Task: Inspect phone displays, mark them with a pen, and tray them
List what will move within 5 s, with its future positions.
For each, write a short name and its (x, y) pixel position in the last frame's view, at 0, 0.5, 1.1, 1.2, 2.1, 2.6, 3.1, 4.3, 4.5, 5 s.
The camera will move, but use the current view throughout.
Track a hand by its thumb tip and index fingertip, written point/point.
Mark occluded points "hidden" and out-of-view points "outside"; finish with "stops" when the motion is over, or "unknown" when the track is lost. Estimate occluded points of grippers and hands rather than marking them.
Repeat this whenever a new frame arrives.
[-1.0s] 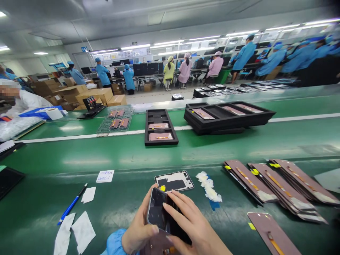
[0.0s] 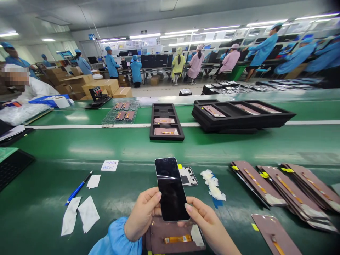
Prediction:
black-screen phone assembly: (172, 188) (170, 184) (178, 181) (178, 182) (125, 150) (124, 149) (124, 149) (124, 149) (124, 149) hidden
pink-backed phone display with orange cable: (174, 236) (174, 236) (174, 236) (174, 236) (174, 236) (177, 227) (187, 198) (176, 188) (177, 190) (169, 186)
left hand: (164, 192)/(172, 191) (167, 196)/(172, 207) (173, 202)/(169, 222) (172, 203)/(169, 223) (120, 137)/(116, 134) (153, 185)/(151, 176) (157, 190)/(158, 179) (179, 206)/(177, 191) (180, 208)/(179, 195) (174, 199)/(170, 188)
right hand: (185, 205)/(176, 202) (187, 205)/(177, 197) (189, 200)/(179, 193) (187, 201)/(178, 194) (179, 222)/(183, 214) (177, 218)/(184, 212) (194, 190)/(191, 196) (192, 209)/(189, 212) (192, 208)/(190, 214) (205, 219)/(203, 227)

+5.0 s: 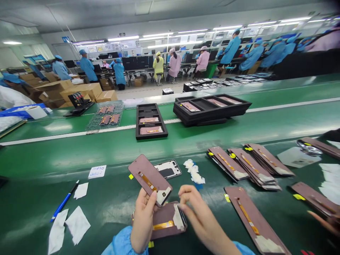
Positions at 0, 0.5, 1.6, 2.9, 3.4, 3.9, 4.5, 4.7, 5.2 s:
white and black phone frame: (166, 170) (166, 170) (162, 170) (153, 206) (156, 205) stops
pink-backed phone display with orange cable: (150, 179) (153, 180) (196, 195) (174, 208) (169, 207) stops
left hand: (158, 191)/(156, 182) (159, 191)/(157, 182) (157, 181)/(154, 165) (160, 223)/(159, 183) (165, 227)/(160, 184) (166, 223)/(160, 184) (167, 224)/(160, 184) (167, 226)/(161, 184) (167, 231)/(161, 185)
right hand: (184, 202)/(183, 209) (198, 174)/(201, 169) (200, 177)/(179, 184) (173, 224)/(167, 192) (170, 227)/(165, 194) (168, 230)/(164, 195) stops

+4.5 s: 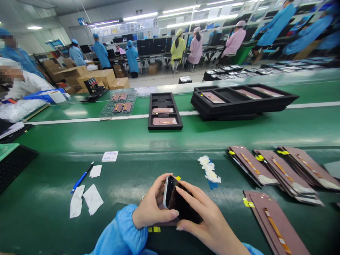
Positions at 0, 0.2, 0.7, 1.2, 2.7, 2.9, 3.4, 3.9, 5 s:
white and black phone frame: (169, 198) (169, 197) (171, 197) (173, 196) (184, 167) (187, 167) (183, 165) (136, 134) (89, 140)
pink-backed phone display with orange cable: (183, 203) (183, 202) (185, 202) (186, 201) (184, 167) (186, 167) (186, 165) (137, 134) (89, 140)
pink-backed phone display with orange cable: (276, 226) (276, 226) (276, 226) (276, 226) (276, 226) (276, 226) (276, 226) (264, 212) (242, 206)
left hand: (179, 216)/(173, 175) (179, 218)/(173, 176) (179, 223)/(174, 177) (176, 224)/(173, 176) (179, 195)/(178, 210) (179, 196)/(179, 211) (156, 155)/(158, 152) (130, 132)/(121, 129) (231, 209)/(222, 197)
right hand: (178, 221)/(177, 188) (179, 221)/(177, 188) (179, 221)/(177, 190) (177, 226)/(176, 189) (202, 189)/(186, 180) (201, 190)/(187, 180) (201, 194)/(195, 186) (251, 213)/(277, 213) (236, 211)/(252, 200)

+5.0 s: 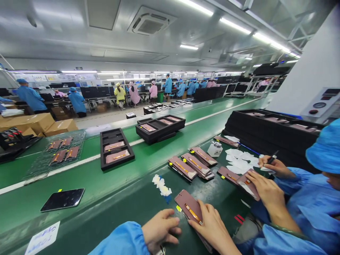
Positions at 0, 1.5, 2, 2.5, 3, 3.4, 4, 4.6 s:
pink-backed phone display with orange cable: (192, 211) outside (135, 253) outside (134, 245) (130, 225) (123, 226) (120, 229)
left hand: (181, 220)/(178, 213) outside/(121, 242) unknown
right hand: (194, 219)/(197, 201) outside outside/(127, 246) outside outside/(138, 235) (142, 239)/(141, 211) (151, 221)/(149, 215) (148, 227)/(145, 231)

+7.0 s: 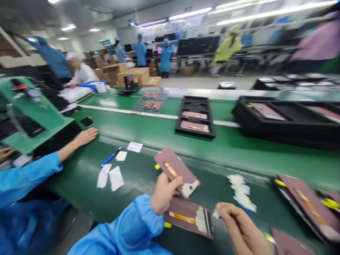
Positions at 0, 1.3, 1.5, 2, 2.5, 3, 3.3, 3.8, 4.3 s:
pink-backed phone display with orange cable: (177, 172) (198, 182) (204, 189) (205, 188) (208, 189) (202, 188) (201, 187) (205, 187) (197, 183)
left hand: (186, 178)/(184, 175) (199, 184)/(194, 181) (205, 190)/(201, 190) (205, 190)/(199, 190) (208, 190)/(198, 192) (203, 188)/(195, 188) (201, 188)/(194, 188) (205, 189)/(197, 191) (195, 182)/(195, 183)
right hand: (224, 215)/(219, 217) (218, 200)/(206, 197) (217, 205)/(205, 200) outside/(296, 230) outside/(291, 229) outside/(299, 230) outside/(306, 234) outside/(329, 253) outside

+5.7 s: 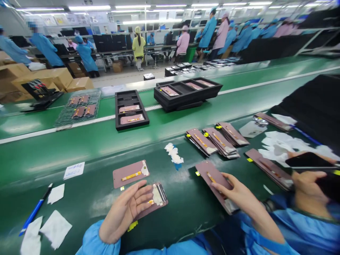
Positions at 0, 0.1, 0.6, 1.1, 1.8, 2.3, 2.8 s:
pink-backed phone display with orange cable: (217, 186) (211, 180) (152, 187) (145, 180) (144, 180) (134, 175) (133, 175)
left hand: (139, 186)/(147, 182) (147, 188)/(154, 185) (152, 189)/(155, 186) (146, 185)/(147, 181) (145, 184)/(146, 179) (134, 180)/(136, 172) (134, 180)/(135, 174)
right hand: (213, 180)/(216, 175) (213, 175)/(209, 170) (172, 180)/(166, 169) (171, 186)/(168, 184) (171, 187)/(167, 190) (185, 172)/(186, 173) (182, 153)/(183, 151)

